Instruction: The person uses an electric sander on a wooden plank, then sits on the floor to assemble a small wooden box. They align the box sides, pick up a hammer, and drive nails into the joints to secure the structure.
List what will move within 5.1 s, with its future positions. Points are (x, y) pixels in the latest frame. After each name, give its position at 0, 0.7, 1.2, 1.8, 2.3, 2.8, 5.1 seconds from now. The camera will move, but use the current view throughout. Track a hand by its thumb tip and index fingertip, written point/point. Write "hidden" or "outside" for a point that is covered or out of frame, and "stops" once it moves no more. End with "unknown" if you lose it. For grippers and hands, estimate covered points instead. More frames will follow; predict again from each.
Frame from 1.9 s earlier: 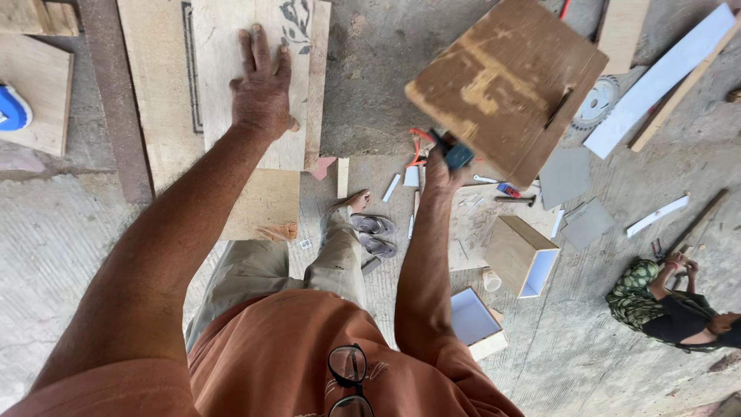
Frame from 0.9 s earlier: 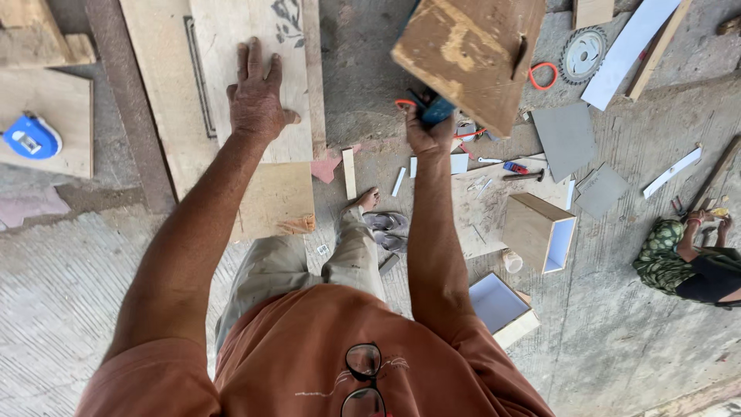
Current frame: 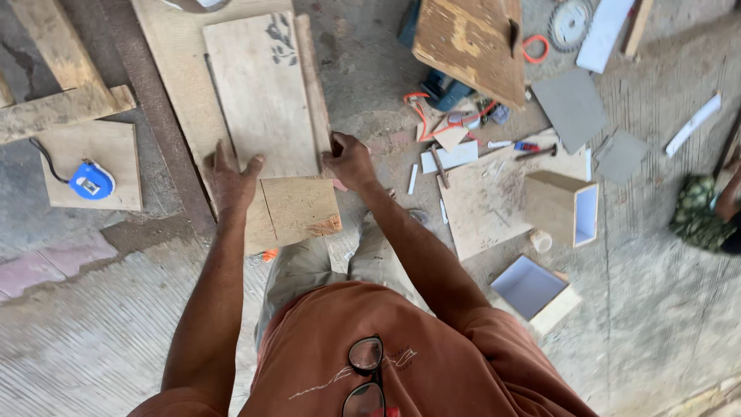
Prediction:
small plywood panel with a white spot: (315, 98) (424, 278) (436, 316) (394, 228) (419, 236) (451, 227) hidden
left hand: (266, 153)/(216, 134) (357, 247)/(361, 214) (411, 286)/(413, 275) (406, 219)/(394, 205) (429, 235)/(413, 219) (464, 225)/(447, 210) unknown
right hand: (321, 153)/(329, 132) (422, 288)/(427, 275) (459, 330)/(472, 320) outside outside outside (519, 241)/(526, 236)

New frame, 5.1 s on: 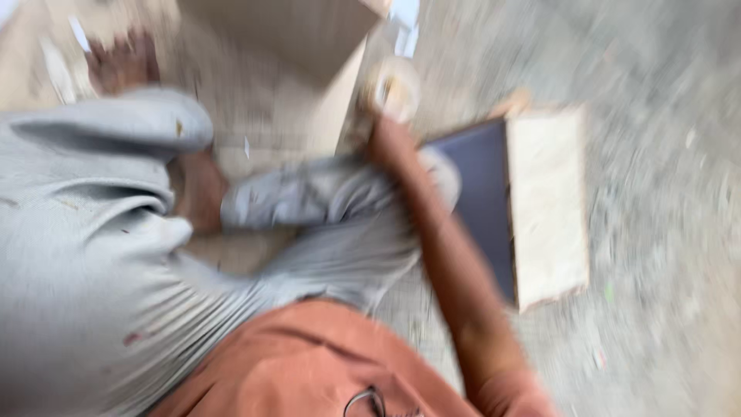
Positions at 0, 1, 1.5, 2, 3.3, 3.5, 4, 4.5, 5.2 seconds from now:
plywood box with printed lettering: (284, 32) (284, 32) outside outside outside outside outside outside outside
right hand: (359, 131)/(358, 111) (360, 25)/outside (327, 39)/outside (327, 38)/outside (353, 16)/outside (356, 21)/outside (358, 17)/outside (360, 17)/outside (358, 17)/outside

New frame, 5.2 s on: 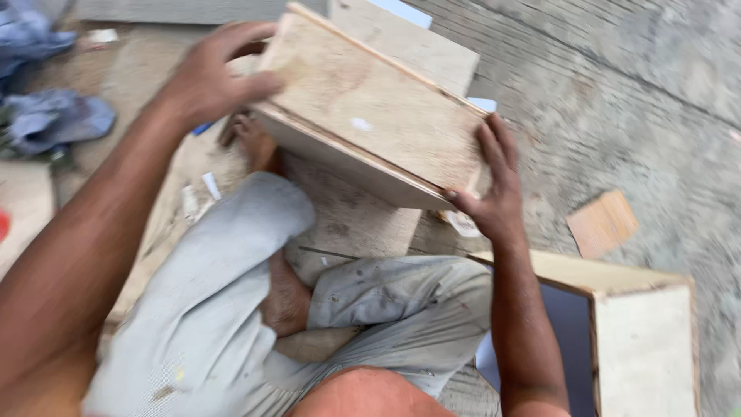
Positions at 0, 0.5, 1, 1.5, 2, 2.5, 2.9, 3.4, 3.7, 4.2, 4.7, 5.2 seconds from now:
small plywood panel with a white spot: (373, 104) (363, 108) (368, 107) (372, 105) (372, 104) (374, 103) (375, 103) (372, 105) (358, 106) (358, 105) (371, 106) (364, 105)
plywood box with printed lettering: (366, 125) (357, 123) (362, 124) (366, 125) (368, 122) (367, 122) (370, 122) (367, 120) (354, 115) (355, 110) (367, 115) (361, 111)
left hand: (281, 91)/(274, 27) (256, 93)/(242, 67) (258, 91)/(248, 67) (257, 86)/(251, 69) (254, 87)/(253, 69) (252, 89)/(256, 71) (246, 86)/(255, 70) (249, 95)/(252, 73) (234, 96)/(239, 74) (231, 97)/(231, 84) (248, 86)/(247, 75) (244, 90)/(242, 72)
right hand: (444, 192)/(478, 127) (436, 195)/(493, 124) (435, 190)/(495, 122) (438, 190)/(496, 120) (439, 190)/(497, 121) (441, 189)/(499, 121) (443, 188)/(501, 121) (445, 192)/(499, 124) (452, 198)/(496, 137) (458, 194)/(478, 163) (451, 195)/(478, 176) (451, 197)/(474, 184)

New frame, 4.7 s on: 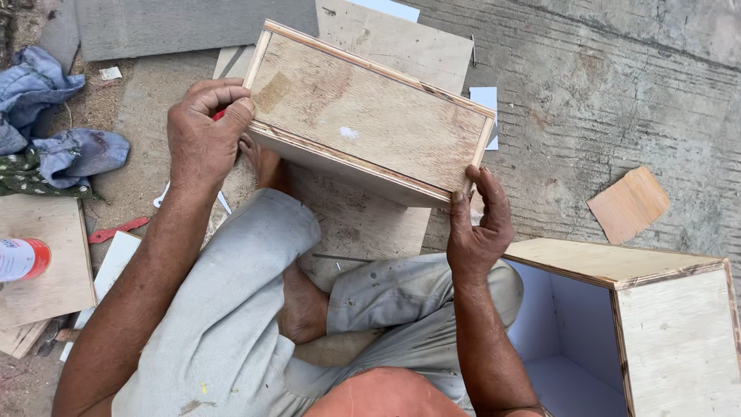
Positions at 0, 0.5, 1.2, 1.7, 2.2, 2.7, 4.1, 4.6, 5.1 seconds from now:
small plywood panel with a white spot: (367, 114) (360, 113) (359, 113) (348, 139) (334, 204) (327, 251) (348, 250) (326, 258) (297, 260)
plywood box with printed lettering: (364, 123) (358, 119) (358, 117) (349, 138) (339, 191) (330, 220) (342, 225) (334, 219) (319, 213)
left hand: (249, 108)/(247, 98) (246, 112)/(242, 96) (246, 110)/(241, 97) (237, 141)/(227, 125) (199, 164)/(212, 147) (205, 177)/(217, 183) (258, 158)/(265, 181) (227, 195)/(228, 217) (206, 183)/(222, 190)
right hand: (457, 193)/(482, 172) (456, 195)/(479, 180) (447, 200)/(474, 182) (435, 229)/(476, 202) (412, 281)/(447, 247) (404, 330)/(425, 268) (469, 278)/(452, 255) (473, 285)/(455, 266) (443, 283)/(424, 270)

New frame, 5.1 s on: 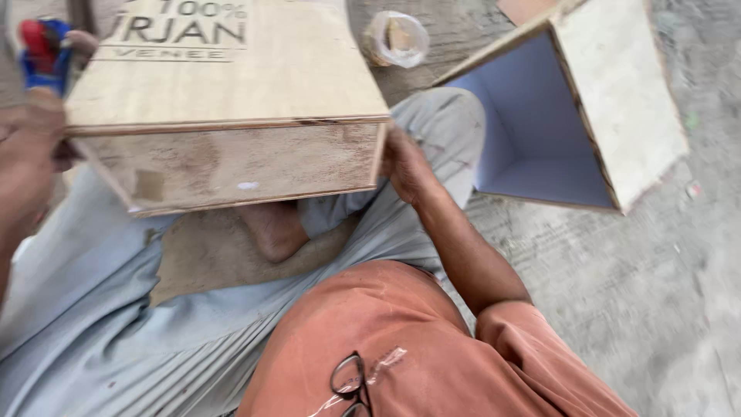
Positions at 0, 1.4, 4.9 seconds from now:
small plywood panel with a white spot: (237, 166) (261, 93) hidden
plywood box with printed lettering: (232, 102) (254, 25) (305, 70)
left hand: (59, 99)/(94, 117) (128, 36)/(121, 20) (201, 104)/(189, 86)
right hand: (396, 128)/(373, 131) (385, 35)/(356, 30) (314, 143)/(309, 137)

